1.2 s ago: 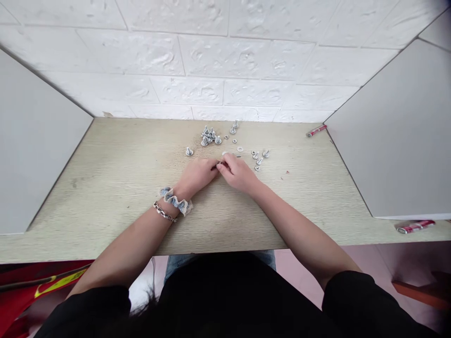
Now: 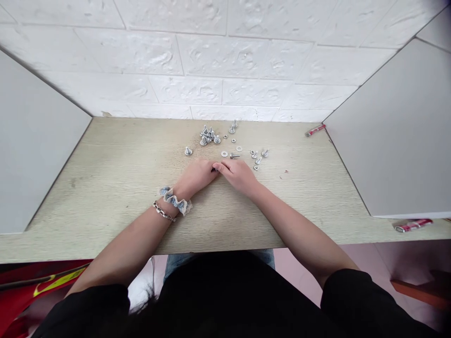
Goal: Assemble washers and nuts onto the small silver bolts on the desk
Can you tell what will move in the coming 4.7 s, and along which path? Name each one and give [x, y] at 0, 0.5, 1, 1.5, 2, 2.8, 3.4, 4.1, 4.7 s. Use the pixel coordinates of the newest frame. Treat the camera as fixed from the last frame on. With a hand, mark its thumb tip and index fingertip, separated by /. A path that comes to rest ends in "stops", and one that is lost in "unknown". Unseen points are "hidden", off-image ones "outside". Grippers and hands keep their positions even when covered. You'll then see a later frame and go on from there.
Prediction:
small silver bolt with washer and nut: hidden [217, 166] [219, 166] [219, 166] [219, 166] [221, 163] [227, 160] [232, 158] [236, 160]
small silver bolt with washer and nut: [188, 151] [188, 151] [188, 151] [188, 151] [188, 151] [188, 151] [188, 151] [188, 151] [201, 155]
left hand: [218, 167]/[216, 173] [216, 166]/[218, 168] [216, 168]/[219, 169] [215, 168]/[217, 171] [214, 167]/[216, 169] [218, 166]/[220, 170] [217, 164]/[222, 164] [220, 166]/[223, 169] [205, 156]/[200, 142]
right hand: [214, 163]/[224, 174] [220, 166]/[220, 165] [221, 171]/[218, 167] [218, 167]/[219, 171] [221, 168]/[217, 169] [223, 165]/[220, 167] [228, 160]/[224, 163] [232, 157]/[224, 154] [230, 157]/[225, 158]

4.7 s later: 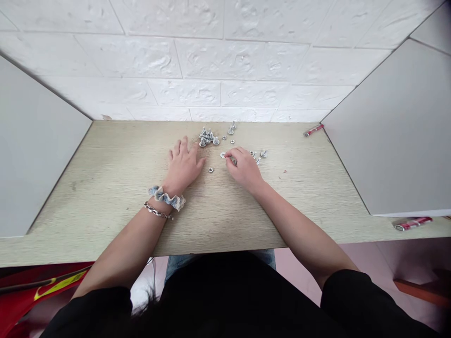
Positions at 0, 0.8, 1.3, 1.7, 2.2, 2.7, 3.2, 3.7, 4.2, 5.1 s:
small silver bolt with washer and nut: [200, 156] [215, 161] [213, 157] [219, 158] [217, 155] [216, 176] [219, 202] [219, 163] [223, 161] [224, 160]
left hand: [204, 158]/[199, 144] [216, 161]/[219, 161] [222, 158]/[220, 156] [223, 152]/[220, 154] [222, 157]/[222, 148] [219, 155]/[220, 156] [214, 154]/[216, 156] [219, 153]/[223, 158] [230, 161]/[229, 159] [225, 165]/[229, 157]
right hand: [229, 158]/[224, 160] [222, 160]/[218, 163] [220, 163]/[214, 161] [219, 160]/[216, 157] [221, 158]/[215, 156] [219, 162]/[213, 160] [211, 199]/[216, 189] [216, 161]/[222, 167] [222, 151]/[226, 158] [222, 160]/[223, 162]

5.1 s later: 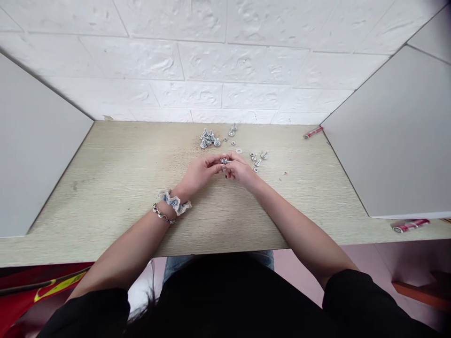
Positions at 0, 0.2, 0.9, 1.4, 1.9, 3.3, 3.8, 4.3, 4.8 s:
small silver bolt with washer and nut: [225, 161] [224, 162] [224, 157] [225, 161] [225, 158] [215, 149] [212, 149] [218, 155] [224, 161]
left hand: [225, 166]/[230, 159] [225, 167]/[230, 159] [222, 163]/[225, 154] [223, 165]/[227, 156] [222, 163]/[226, 156] [218, 155]/[215, 149] [215, 154]/[211, 146] unknown
right hand: [222, 162]/[224, 164] [225, 153]/[227, 168] [228, 153]/[232, 158] [226, 152]/[229, 168] [226, 153]/[229, 159] unknown

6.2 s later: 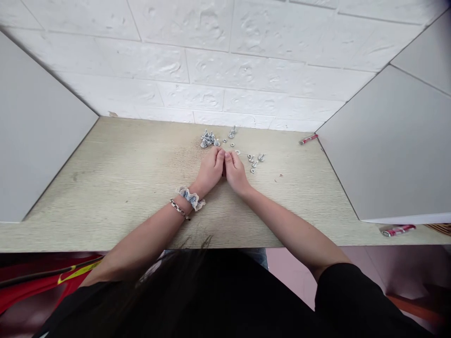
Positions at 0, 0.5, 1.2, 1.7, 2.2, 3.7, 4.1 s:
right hand: [224, 150]/[223, 161] [217, 157]/[221, 156] [217, 162]/[213, 158] [218, 161]/[213, 157] [223, 153]/[223, 164] [221, 156]/[224, 162] [221, 160]/[221, 159]

